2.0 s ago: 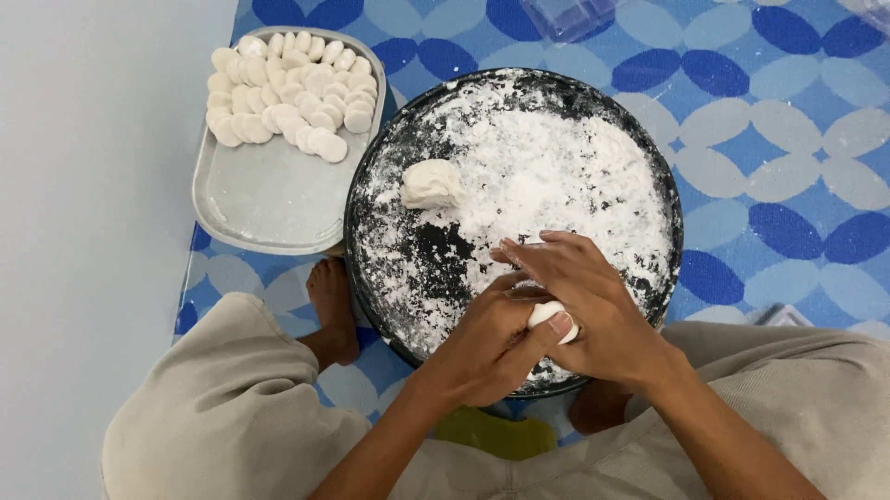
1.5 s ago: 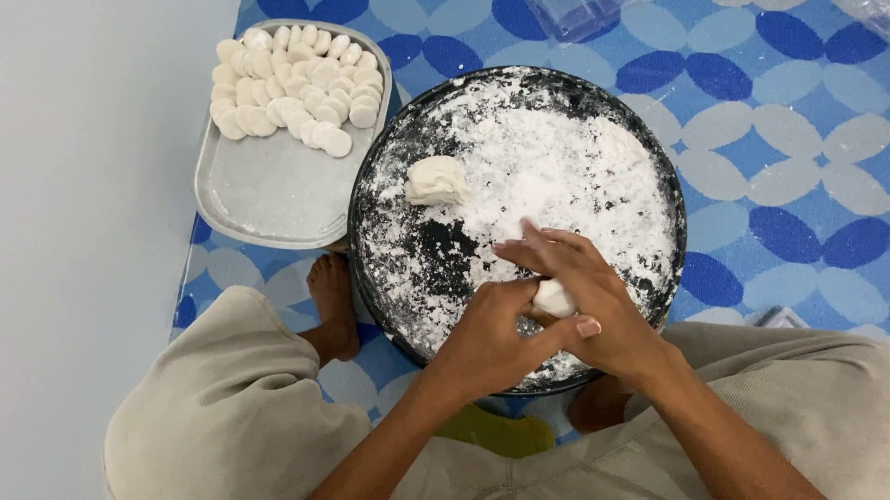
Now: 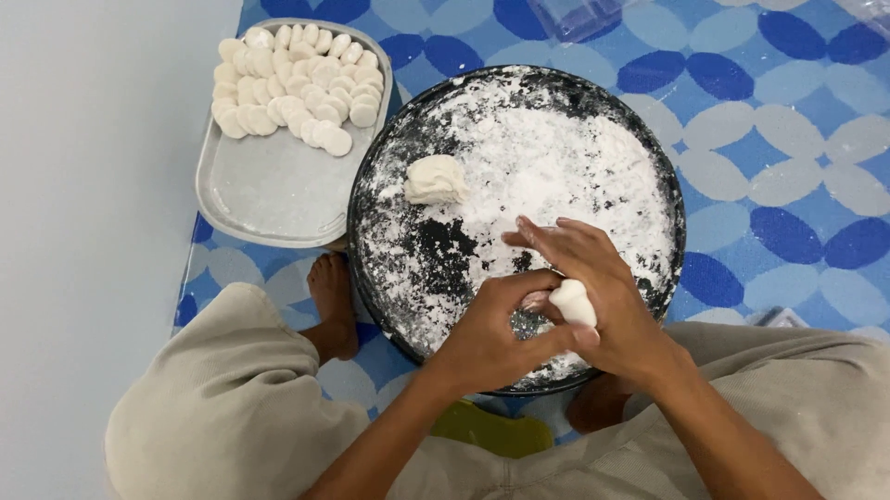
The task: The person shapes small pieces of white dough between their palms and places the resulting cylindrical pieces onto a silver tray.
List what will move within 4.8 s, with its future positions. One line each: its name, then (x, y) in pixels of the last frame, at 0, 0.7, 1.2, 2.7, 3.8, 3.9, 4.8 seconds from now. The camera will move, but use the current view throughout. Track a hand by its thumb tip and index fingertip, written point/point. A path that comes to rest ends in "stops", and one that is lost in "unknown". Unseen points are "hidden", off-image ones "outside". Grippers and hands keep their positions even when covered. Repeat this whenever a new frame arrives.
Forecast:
small piece of white dough: (573, 303) (574, 304) (579, 312) (562, 296) (561, 289) (555, 287) (548, 319)
left hand: (592, 333)/(590, 307) (588, 326)/(583, 295) (574, 311)/(562, 336) (578, 318)/(570, 318) (582, 308)/(576, 294) (576, 307)/(563, 305) (558, 328)/(554, 321)
right hand: (553, 308)/(522, 225) (566, 325)/(532, 231) (532, 310)/(548, 216) (520, 298)/(533, 215) (518, 278)/(508, 231) (518, 275)/(504, 225) (508, 316)/(492, 268)

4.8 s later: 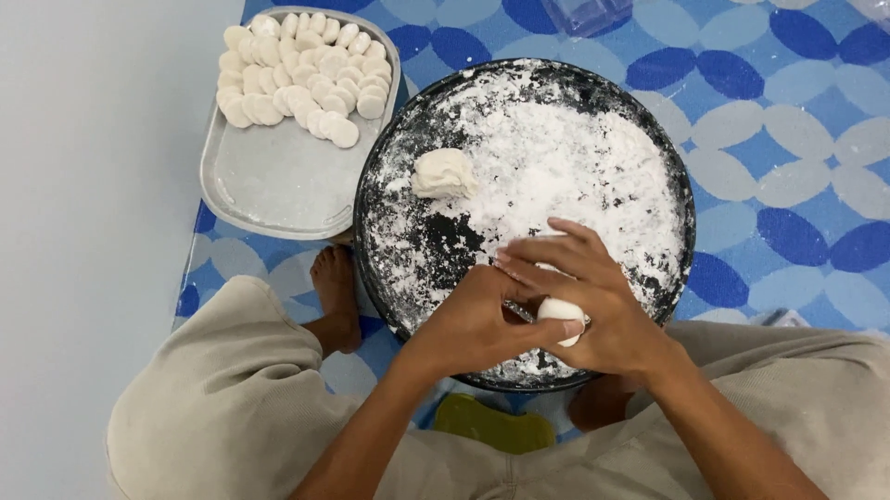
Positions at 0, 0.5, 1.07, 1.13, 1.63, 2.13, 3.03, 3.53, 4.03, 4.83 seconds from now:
small piece of white dough: (562, 318) (562, 305) (574, 279) (567, 278) (537, 263) (598, 285) (627, 264) (487, 255) hidden hidden
left hand: (572, 327)/(567, 320) (576, 318)/(570, 314) (599, 307)/(585, 295) (592, 300)/(584, 288) (546, 275)/(557, 251) (618, 329)/(582, 217) (683, 359)/(619, 229) (411, 193)/(403, 139) (614, 324)/(555, 225) (487, 251)/(459, 180)
right hand: (520, 314)/(505, 265) (534, 300)/(514, 241) (550, 273)/(528, 226) (534, 268)/(531, 211) (581, 260)/(585, 164) (707, 218)/(612, 148) (714, 182)/(652, 122) (526, 380)/(505, 237) (652, 195)/(563, 157) (542, 329)/(512, 238)

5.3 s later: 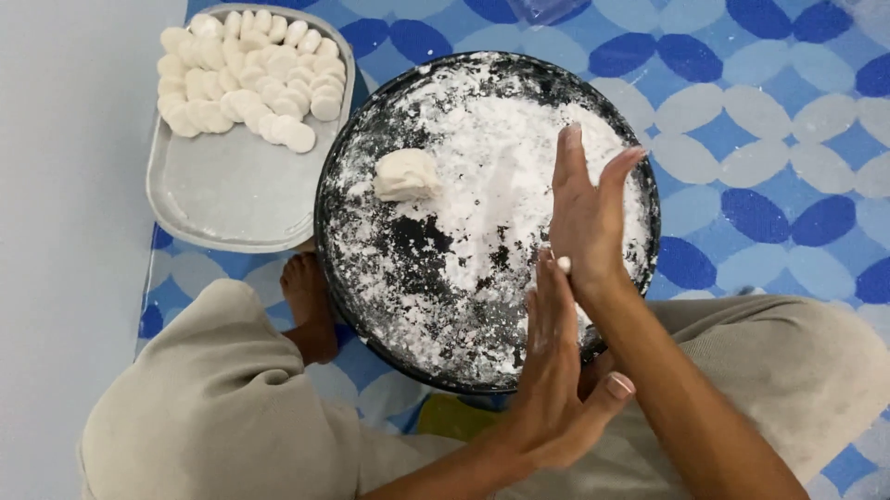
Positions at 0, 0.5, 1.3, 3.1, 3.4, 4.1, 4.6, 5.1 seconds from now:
small piece of white dough: (563, 264) (445, 279) hidden (552, 287) (538, 292) (562, 303) (565, 294) (567, 285)
left hand: (616, 371)/(546, 258) (380, 208)/(367, 149) (446, 262)/(422, 177) (546, 300)/(497, 206) (538, 290)/(505, 201) (576, 334)/(540, 251) (459, 243)/(439, 176) (573, 298)/(571, 266)
right hand: (636, 168)/(566, 126) (482, 377)/(451, 282) (539, 333)/(488, 226) (609, 246)/(548, 181) (613, 262)/(541, 183) (669, 186)/(577, 121) (549, 296)/(506, 196) (691, 180)/(584, 127)

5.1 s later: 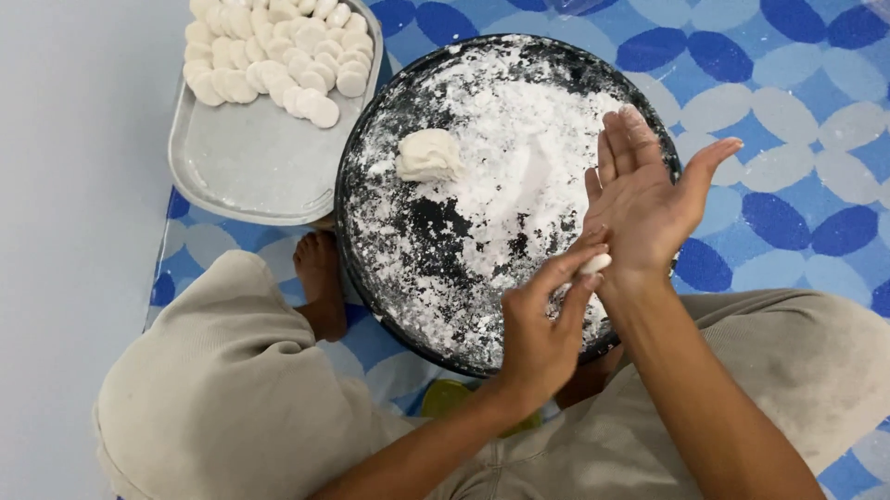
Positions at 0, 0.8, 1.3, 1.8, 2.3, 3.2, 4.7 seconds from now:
small piece of white dough: (592, 265) (489, 303) (579, 249) (533, 210) (575, 272) (529, 210) (528, 238)
left hand: (597, 279)/(597, 247) (425, 187)/(442, 122) (572, 264)/(560, 214) (512, 219)/(523, 170) (555, 254)/(525, 180) (514, 222)/(470, 164) (543, 231)/(504, 144)
right hand: (734, 159)/(618, 107) (496, 316)/(501, 225) (657, 163)/(543, 147) (577, 218)/(541, 157) (602, 207)/(561, 164) (590, 239)/(543, 189) (612, 248)/(569, 175)

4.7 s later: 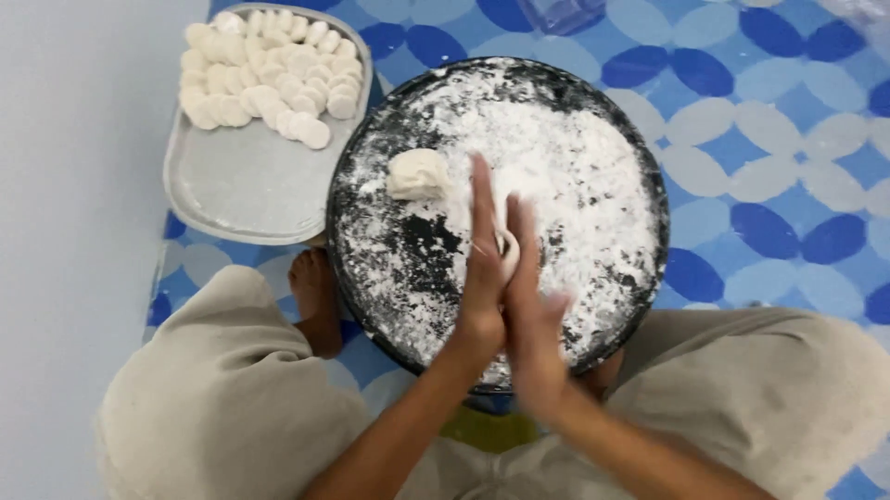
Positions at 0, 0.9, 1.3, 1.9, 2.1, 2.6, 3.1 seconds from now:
small piece of white dough: (509, 250) (514, 258) (503, 245) (466, 217) (453, 207) (416, 205) (480, 220)
left hand: (519, 244)/(484, 159) (501, 270)/(523, 195) (514, 276)/(509, 167) (417, 185)/(430, 112) (409, 167)/(408, 117) (482, 197)/(469, 142) (459, 205)/(462, 130)
right hand: (590, 258)/(551, 187) (633, 180)/(588, 124) (562, 253)/(528, 191) (489, 261)/(484, 223) (487, 257)/(485, 234) (541, 212)/(530, 152) (566, 209)/(501, 150)

